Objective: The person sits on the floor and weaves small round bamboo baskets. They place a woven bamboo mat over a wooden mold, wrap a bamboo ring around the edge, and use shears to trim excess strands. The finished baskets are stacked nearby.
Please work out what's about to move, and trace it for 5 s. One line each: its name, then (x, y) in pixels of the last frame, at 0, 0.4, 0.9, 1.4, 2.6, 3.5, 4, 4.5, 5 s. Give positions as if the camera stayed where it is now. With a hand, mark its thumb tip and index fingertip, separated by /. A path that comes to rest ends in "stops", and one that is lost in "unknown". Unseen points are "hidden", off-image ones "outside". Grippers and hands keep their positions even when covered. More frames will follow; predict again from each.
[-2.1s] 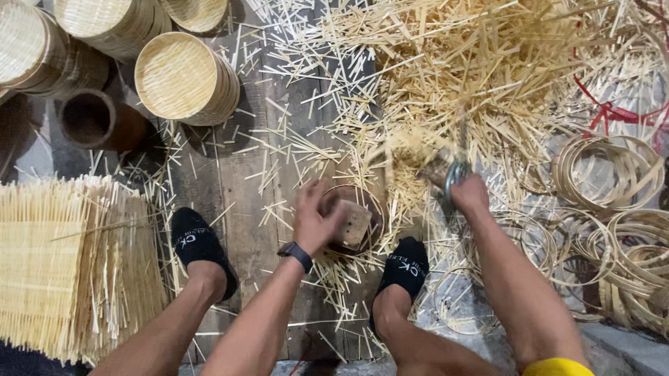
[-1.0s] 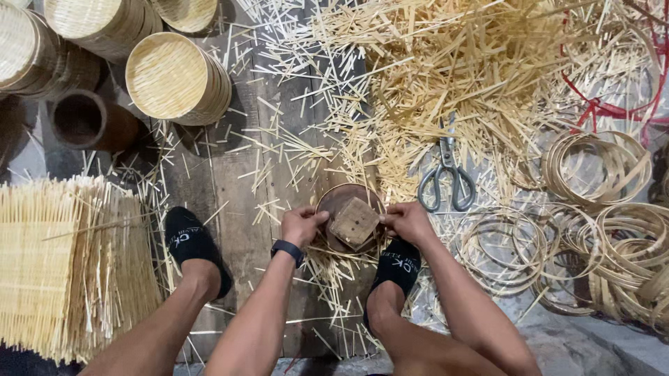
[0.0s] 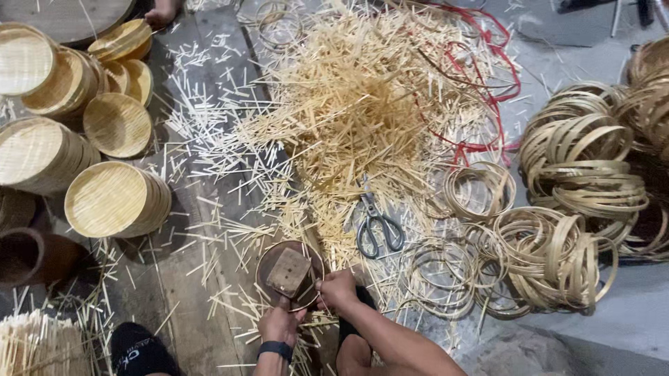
round wooden mold: (290, 274) (299, 279) (291, 281) (293, 273) (319, 310) (324, 310) (313, 297) (281, 273) (273, 276)
small round bamboo basket: (290, 276) (293, 274) (286, 281) (288, 274) (198, 225) (92, 204) (87, 199) stops
woven bamboo mat shaped into a basket: (26, 350) (26, 350) (26, 350) (26, 350) (26, 350) (26, 350) (26, 350) (26, 350) outside
left hand: (283, 295)/(289, 296) (284, 278)/(277, 264) (274, 269)/(270, 258) (263, 266)/(271, 269) (198, 263)/(203, 252) (115, 246)/(115, 234) (224, 276)/(195, 256) (91, 330)/(84, 319) outside
right hand: (318, 286)/(323, 286) (297, 279)/(311, 251) (281, 317)/(301, 263) (286, 299)/(305, 265) (329, 315)/(324, 292) (333, 315)/(326, 292) (328, 300)/(315, 282) (310, 277)/(310, 283) (318, 280)/(316, 288)

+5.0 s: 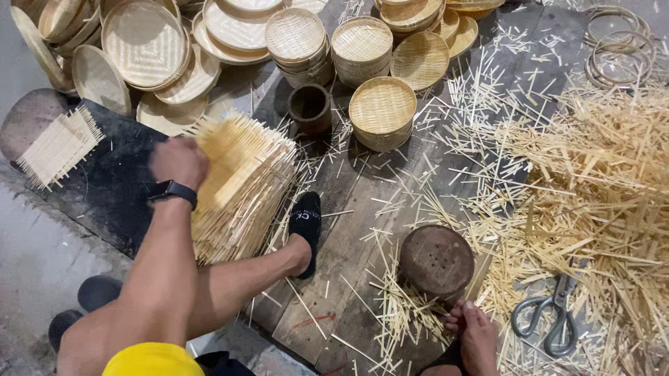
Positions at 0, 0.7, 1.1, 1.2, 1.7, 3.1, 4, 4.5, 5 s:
woven bamboo mat shaped into a basket: (217, 167) (453, 260) (449, 262) (446, 259) (446, 258) (478, 262) (478, 262) (478, 262) (473, 258)
thin bamboo ring: hidden hidden hidden hidden hidden (557, 306) (485, 273) (458, 263) (458, 263)
left hand: (190, 141)/(185, 155) (429, 295)/(435, 264) (416, 242)/(409, 232) (419, 241)/(408, 221) (427, 288)/(459, 259) (508, 241)/(526, 243) (455, 201)/(444, 220) (432, 233)/(431, 229) (429, 241)/(424, 237)
right hand: (470, 303)/(458, 305) (480, 286)/(486, 280) (479, 284)/(482, 280) (479, 285)/(481, 281) (480, 280)/(486, 276) outside/(631, 319) (555, 274)/(530, 270) (501, 273)/(506, 271) (494, 277)/(498, 274)

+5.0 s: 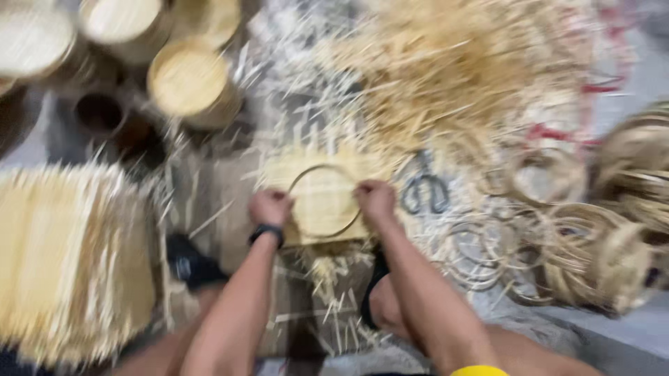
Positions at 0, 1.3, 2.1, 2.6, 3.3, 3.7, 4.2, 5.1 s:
large metal shears: (424, 185) (424, 185) (424, 185) (424, 185) (424, 185) (424, 185) (418, 198) (386, 224)
woven bamboo mat shaped into a basket: (324, 196) (357, 187) (373, 182) (362, 185) (349, 178) (320, 203) (322, 178) (329, 191)
thin bamboo ring: (324, 201) (338, 202) (356, 192) (348, 192) hidden hidden hidden hidden
left hand: (290, 199)/(285, 198) (315, 175)/(311, 166) (341, 163)/(340, 161) (334, 155)/(331, 162) (334, 208)/(327, 196) (313, 214)/(294, 202) (335, 216)/(321, 176) (336, 227)/(319, 184)
right hand: (355, 192)/(357, 187) (347, 237)/(354, 192) (361, 161)/(359, 156) (351, 154)/(356, 169) (429, 153)/(442, 160) (420, 203)/(430, 201) (410, 215)/(412, 209) (382, 230)/(395, 241)

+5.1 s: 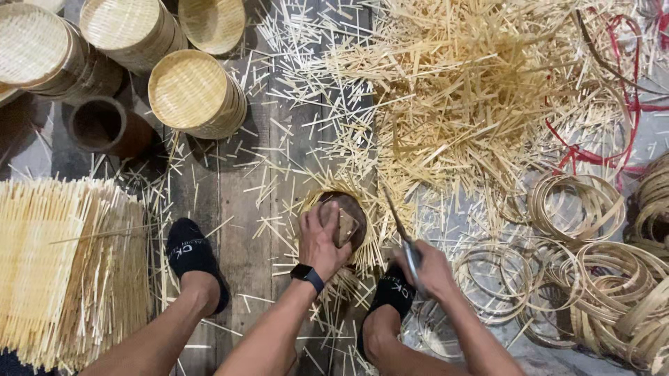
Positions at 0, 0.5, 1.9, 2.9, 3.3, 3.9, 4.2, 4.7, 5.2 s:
large metal shears: (405, 240) (401, 228) (395, 223) (381, 216) (381, 216) (391, 221) (377, 217) (444, 200) (443, 205)
round wooden mold: (339, 220) (344, 226) (340, 231) (341, 230) (340, 230) (336, 234) (339, 236) (342, 240) (342, 248)
woven bamboo mat shaped into a basket: (339, 219) (344, 224) (338, 229) (340, 228) (340, 230) (336, 234) (339, 236) (342, 240) (342, 248)
left hand: (348, 247)/(334, 202) (354, 254)/(348, 209) (334, 258)/(349, 219) (339, 263)/(346, 223) (352, 250)/(329, 209) (333, 260)/(343, 215) (332, 260)/(353, 222) (340, 227)/(317, 196) (349, 214)/(344, 208)
right hand: (395, 256)/(410, 267) (406, 241)/(424, 231) (400, 232)/(415, 217) (396, 229)/(410, 219) (391, 226)/(407, 207) (397, 241)/(417, 221) (395, 231)/(407, 217) (438, 232)/(462, 210) (368, 239)/(371, 241)

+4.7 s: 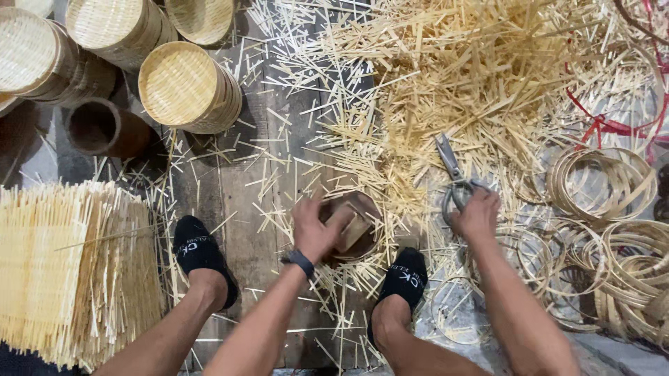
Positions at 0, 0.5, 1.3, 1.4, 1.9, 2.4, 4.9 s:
round wooden mold: (350, 225) (372, 226) (351, 232) (352, 232) (343, 220) (316, 257) (282, 272)
woven bamboo mat shaped into a basket: (350, 225) (351, 233) (345, 229) (348, 229) (340, 217) (358, 216) (186, 73)
left hand: (347, 212)/(324, 181) (358, 199)/(352, 192) (320, 221)/(312, 221) (319, 219)/(312, 220) (332, 237)/(335, 239) (350, 215)/(345, 195) (210, 213)/(177, 194)
right hand: (452, 214)/(477, 190) (378, 223)/(382, 225) (373, 237)/(381, 236) (377, 237)/(385, 236) (369, 235)/(374, 238) (359, 220)/(358, 206) (387, 235)/(383, 228)

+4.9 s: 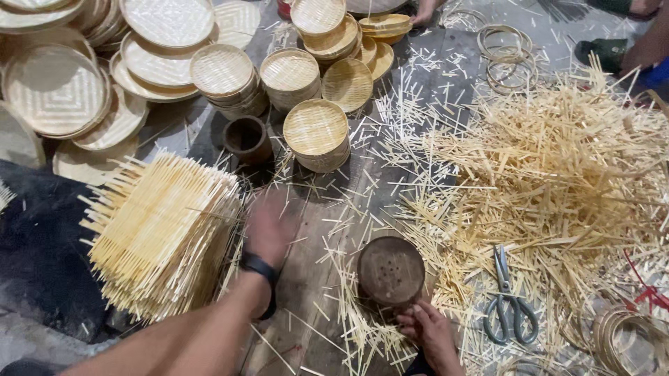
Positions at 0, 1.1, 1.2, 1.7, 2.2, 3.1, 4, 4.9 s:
square woven bamboo mat: (152, 225) (302, 170) (367, 234) (387, 262) (402, 264) (409, 274) stops
square woven bamboo mat: hidden (186, 186) (227, 183) stops
thin bamboo ring: hidden hidden hidden hidden hidden outside (507, 350) (433, 279)
left hand: (291, 223)/(275, 198) (276, 224)/(288, 208) (340, 264)/(354, 250) (353, 255)/(339, 236) (360, 256)/(354, 249) (353, 229)/(332, 202) (446, 279)/(469, 284) (394, 230)/(414, 244)
right hand: (416, 310)/(413, 303) (438, 293)/(416, 287) (458, 289)/(424, 281) (417, 280)/(420, 277) (431, 280)/(445, 273) outside (595, 343)/(595, 328) (498, 277)/(487, 271)

